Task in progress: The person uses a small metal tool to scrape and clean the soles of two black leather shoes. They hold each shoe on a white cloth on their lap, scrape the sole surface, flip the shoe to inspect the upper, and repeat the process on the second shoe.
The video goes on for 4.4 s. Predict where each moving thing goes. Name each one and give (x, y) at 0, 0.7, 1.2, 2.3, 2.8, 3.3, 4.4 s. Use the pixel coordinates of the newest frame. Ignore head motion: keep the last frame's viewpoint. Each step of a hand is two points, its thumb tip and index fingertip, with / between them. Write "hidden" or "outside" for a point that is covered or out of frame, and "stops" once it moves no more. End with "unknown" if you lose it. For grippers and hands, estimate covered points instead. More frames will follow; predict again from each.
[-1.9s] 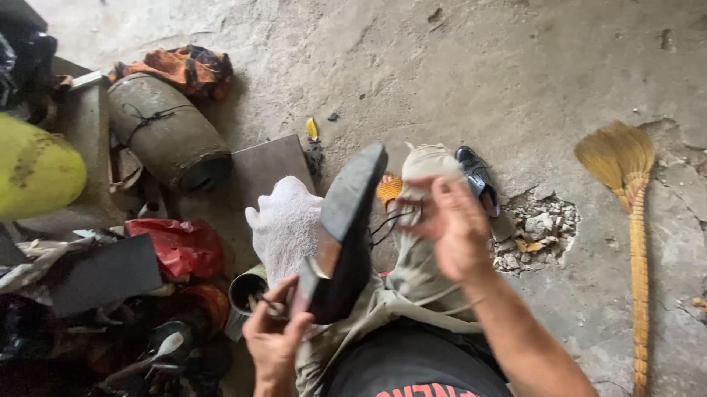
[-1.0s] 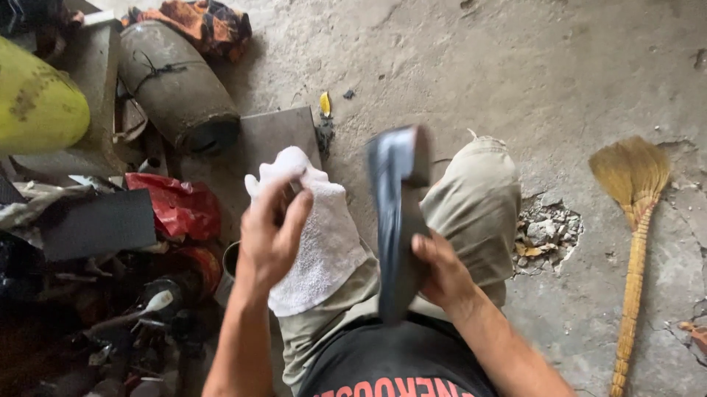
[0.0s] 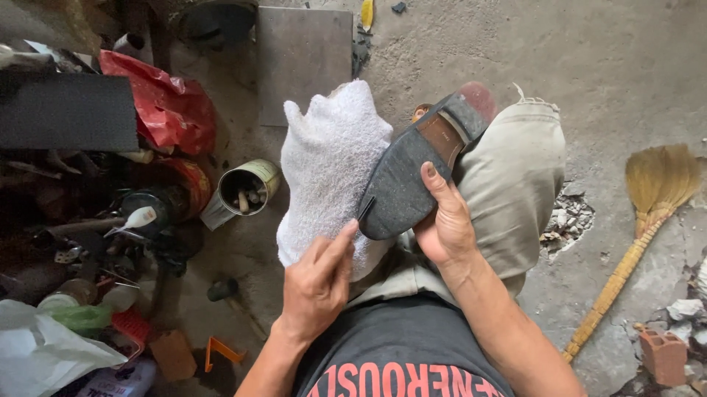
black leather shoe: (423, 162) (432, 159) (440, 161) (444, 134) (447, 127) stops
small metal tool with wooden handle: (352, 228) (359, 232) (366, 235) (366, 232) (368, 219) (371, 211) (381, 178)
left hand: (350, 253)/(350, 226) (363, 252)/(359, 230) (364, 260)/(371, 233) (359, 254)/(367, 227) (363, 239)/(369, 213) (366, 235)/(372, 205) (365, 209)/(382, 173)
right hand: (429, 166)/(419, 146) (439, 160)/(425, 151) (422, 162)/(437, 148) (424, 163)/(439, 143) stops

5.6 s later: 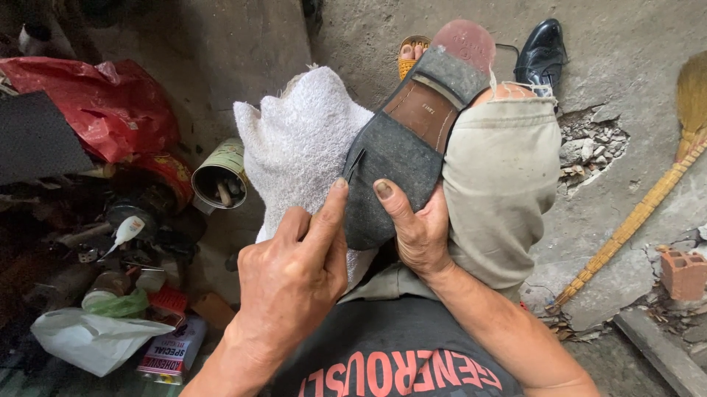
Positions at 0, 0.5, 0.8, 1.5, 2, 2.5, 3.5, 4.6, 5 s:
black leather shoe: (414, 132) (414, 134) (391, 198) (388, 180) (391, 175) (391, 178) (389, 178) (384, 179) (389, 173)
small metal tool with wooden handle: (341, 185) (349, 166) (330, 276) (333, 257) (337, 244) (339, 237) (323, 239) (330, 251) (335, 234)
left hand: (330, 223)/(340, 184) (345, 202)/(350, 162) (323, 297)/(328, 278) (332, 278)/(331, 259) (332, 270)/(336, 247) (336, 262)/(339, 239) (323, 272)/(321, 242) (329, 279)/(329, 253) (328, 264)/(333, 237)
right hand: (381, 182)/(400, 146) (381, 180)/(396, 139) (373, 265)/(389, 210) (362, 234)/(389, 189) (366, 229)/(392, 184) (365, 228)/(390, 182) (365, 231)/(387, 192) (363, 240)/(391, 192) (362, 235)/(392, 188)

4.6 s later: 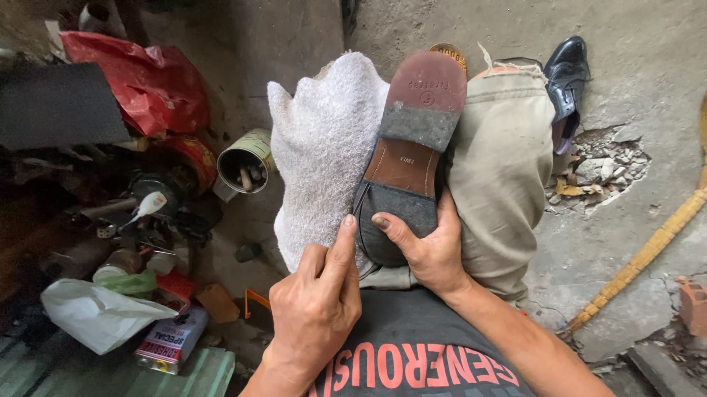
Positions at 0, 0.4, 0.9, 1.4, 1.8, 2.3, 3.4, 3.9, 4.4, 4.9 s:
black leather shoe: (407, 160) (412, 154) (414, 156) (411, 157) (411, 190) (485, 201) (414, 223) (404, 208) (408, 205) (410, 205)
small metal tool with wooden handle: (350, 221) (356, 206) (361, 188) (338, 177) (307, 207) (349, 292) (342, 263) (356, 260) (364, 248) (367, 245)
left hand: (346, 250)/(349, 220) (346, 236)/(354, 206) (351, 221)/(361, 188) (328, 215)/(335, 178) (354, 209)/(324, 155) (409, 292)/(394, 243) (342, 293)/(340, 265) (358, 288)/(354, 259) (363, 279)/(363, 247) (367, 277)/(366, 244)
right hand: (381, 216)/(412, 174) (381, 212)/(413, 171) (381, 213)/(412, 172) (384, 211)/(411, 168) (386, 252)/(422, 182) (494, 227)/(465, 182) (450, 176)/(441, 163) (433, 157)/(425, 141) (433, 155)/(424, 132) (434, 154)/(426, 129)

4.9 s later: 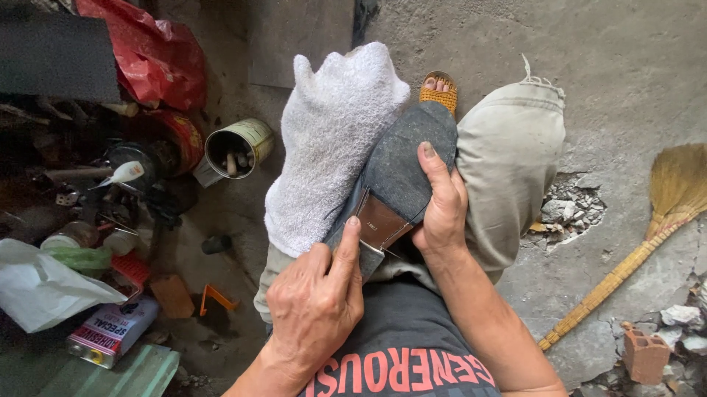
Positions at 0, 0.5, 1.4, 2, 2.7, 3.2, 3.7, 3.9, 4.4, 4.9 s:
small metal tool with wooden handle: (353, 223) (351, 221) (351, 210) (374, 164) (342, 212) (342, 217) (342, 223) (343, 214) (351, 193) (357, 171)
left hand: (349, 255)/(354, 220) (343, 253)/(352, 219) (343, 240)/(352, 207) (360, 198)/(375, 161) (336, 243)/(341, 209) (336, 249)/(341, 214) (339, 261)/(340, 222) (338, 246)/(343, 212) (343, 224)/(352, 191) (348, 203)/(360, 168)
right hand: (427, 148)/(421, 130) (422, 147)/(422, 123) (420, 142)/(428, 117) (410, 155)/(407, 138) (406, 154)/(424, 125) (402, 162)/(423, 130) (401, 163)/(421, 133) (400, 162)/(421, 129) stops

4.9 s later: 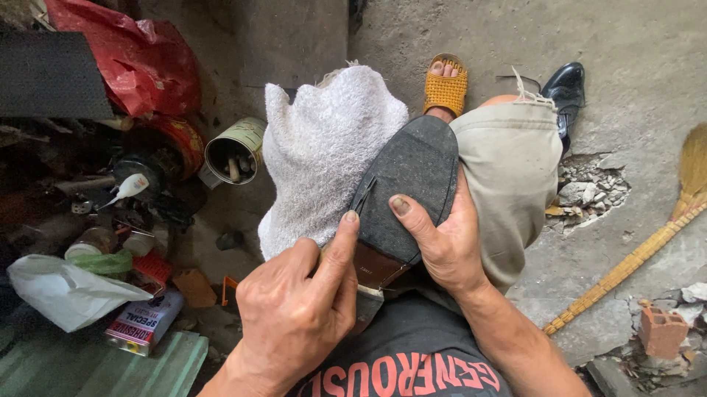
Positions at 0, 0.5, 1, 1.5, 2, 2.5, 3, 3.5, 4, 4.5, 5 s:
black leather shoe: (389, 224) (386, 227) (386, 226) (387, 229) (387, 232) (360, 255) (351, 261) (352, 244) (352, 245) (348, 252) (347, 249)
small metal tool with wooden handle: (351, 216) (355, 201) (365, 178) (375, 165) (378, 161) (276, 251) (283, 260) (282, 247) (281, 245) (173, 293) (268, 272)
left hand: (344, 250)/(354, 215) (341, 234)/(357, 200) (349, 208)/(367, 177) (358, 202)/(377, 167) (359, 198)/(376, 165) (278, 278)/(276, 249) (294, 282)/(280, 258) (294, 272)/(276, 249) (293, 270)/(277, 248) (196, 342)/(163, 313) (275, 298)/(261, 273)
right hand: (398, 199)/(421, 147) (395, 198)/(417, 148) (393, 200)/(417, 143) (394, 201)/(419, 143) (397, 201)/(416, 147) (322, 248)/(332, 163) (325, 250)/(338, 210) (332, 237)/(342, 197) (332, 239)/(341, 193) (338, 267)/(337, 207) (334, 252)/(341, 209)

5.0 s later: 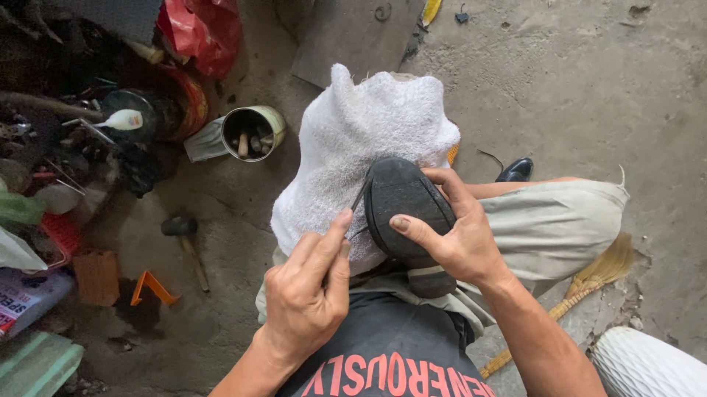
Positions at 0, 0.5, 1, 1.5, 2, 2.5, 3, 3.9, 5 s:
black leather shoe: (409, 221) (406, 219) (409, 214) (410, 212) (409, 211) (408, 233) (414, 227) (416, 228) (428, 236)
small metal tool with wooden handle: (348, 215) (350, 216) (353, 205) (353, 200) (350, 196) (344, 229) (346, 218) (348, 209) (360, 235)
left hand: (340, 245)/(346, 212) (345, 247)/(350, 214) (344, 235)/(351, 205) (342, 231)/(352, 198) (335, 227)/(350, 195) (329, 256)/(342, 229) (333, 246)/(347, 217) (327, 234)/(350, 210) (343, 260)/(360, 234)
right hand: (396, 220)/(413, 184) (393, 225)/(411, 180) (396, 223)/(411, 174) (396, 224)/(410, 172) (396, 226)/(410, 171) (398, 256)/(406, 206) (402, 255)/(409, 207) (404, 254)/(413, 213) (419, 259)/(437, 236)

